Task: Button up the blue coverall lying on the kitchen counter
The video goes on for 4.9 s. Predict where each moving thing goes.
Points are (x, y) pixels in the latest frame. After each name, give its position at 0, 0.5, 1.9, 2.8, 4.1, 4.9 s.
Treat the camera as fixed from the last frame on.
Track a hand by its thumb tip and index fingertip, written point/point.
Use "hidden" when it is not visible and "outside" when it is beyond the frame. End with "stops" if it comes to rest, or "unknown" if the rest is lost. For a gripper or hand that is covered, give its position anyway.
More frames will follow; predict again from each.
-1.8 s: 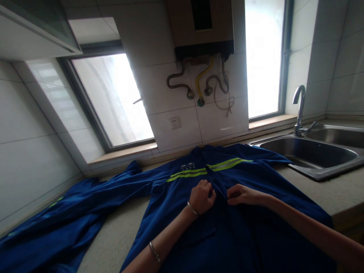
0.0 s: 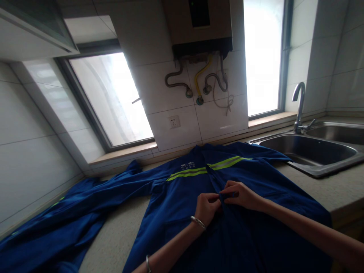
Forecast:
left hand: (222, 199)/(225, 202) (224, 201)/(218, 193) (222, 209)/(221, 187) (222, 206)/(216, 193) (223, 205)/(223, 202) (226, 206)/(224, 201)
right hand: (225, 203)/(219, 196) (224, 205)/(219, 199) (228, 205)/(217, 201) (225, 201)/(219, 193) (227, 196)/(226, 196) (228, 196)/(227, 198)

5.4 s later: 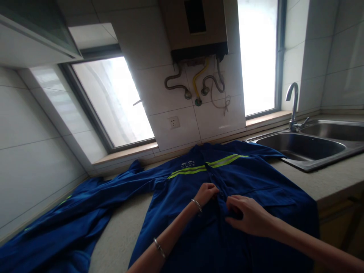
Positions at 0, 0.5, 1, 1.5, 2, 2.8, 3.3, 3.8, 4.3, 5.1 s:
blue coverall jacket with neon stripes: (221, 199) (223, 205) (226, 207) stops
left hand: (219, 190)/(219, 195) (220, 193)/(220, 194) (229, 226)/(236, 220) (245, 247)/(243, 232) (234, 234)/(241, 233) (235, 227)/(241, 227) (233, 227)/(242, 225) (233, 226)/(243, 226) (231, 226)/(242, 227) (234, 224)/(238, 226)
right hand: (230, 220)/(231, 213) (241, 256)/(228, 226) (249, 235)/(242, 233) (249, 230)/(248, 237) (248, 231)/(244, 236) (248, 225)/(241, 222) (247, 227)/(238, 221) (247, 224)/(238, 222) (239, 226)/(233, 222) (247, 229)/(238, 227)

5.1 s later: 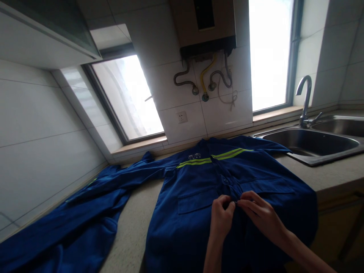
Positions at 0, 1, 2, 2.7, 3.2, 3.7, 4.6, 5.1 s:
blue coverall jacket with neon stripes: (229, 190) (228, 190) (225, 189) (219, 177) (220, 179) (219, 183) stops
left hand: (234, 202)/(237, 204) (231, 192)/(232, 200) (213, 169)/(207, 164) (208, 161)/(203, 157) (212, 169)/(211, 167) (215, 201)/(221, 194) (226, 232)/(236, 225) (230, 230)/(240, 227)
right hand: (244, 206)/(237, 205) (244, 205)/(235, 200) (213, 171)/(213, 163) (208, 161)/(210, 156) (209, 162)/(211, 156) (221, 156)/(216, 153) (240, 207)/(230, 190) (240, 211)/(233, 197)

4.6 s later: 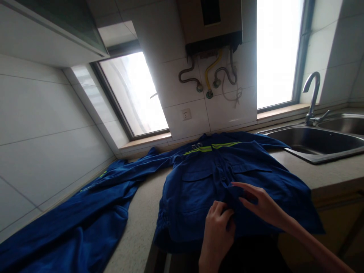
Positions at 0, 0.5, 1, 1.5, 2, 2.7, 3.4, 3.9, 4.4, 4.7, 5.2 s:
left hand: (228, 221)/(238, 214) (232, 219)/(242, 216) (230, 219)/(236, 214) (232, 213)/(235, 207) (228, 206)/(236, 201) (231, 205)/(237, 196) (230, 203)/(237, 196) (229, 201)/(235, 192) (230, 204)/(237, 196) (228, 204)/(237, 197) (226, 204)/(236, 198)
right hand: (242, 199)/(233, 184) (242, 202)/(235, 190) (240, 201)/(233, 200) (238, 201)/(234, 200) (239, 198)/(234, 198) (238, 197)/(235, 198) (239, 196)/(234, 195) (240, 201)/(233, 194) (241, 205)/(233, 196) (241, 206)/(232, 199) (239, 202)/(233, 202)

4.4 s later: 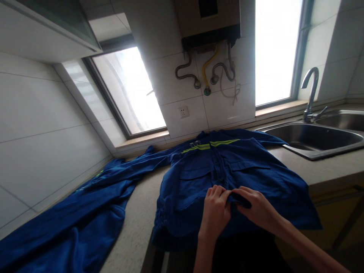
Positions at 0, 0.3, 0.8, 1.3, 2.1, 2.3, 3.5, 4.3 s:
left hand: (227, 202)/(234, 193) (225, 202)/(234, 195) (223, 202)/(233, 196) (225, 202)/(232, 198) (227, 206)/(230, 202) (228, 206)/(230, 202) (229, 204)/(230, 201) (229, 208)/(230, 206)
right hand: (239, 202)/(230, 194) (239, 203)/(230, 197) (237, 200)/(230, 199) (236, 203)/(232, 202) (234, 205)/(233, 207) stops

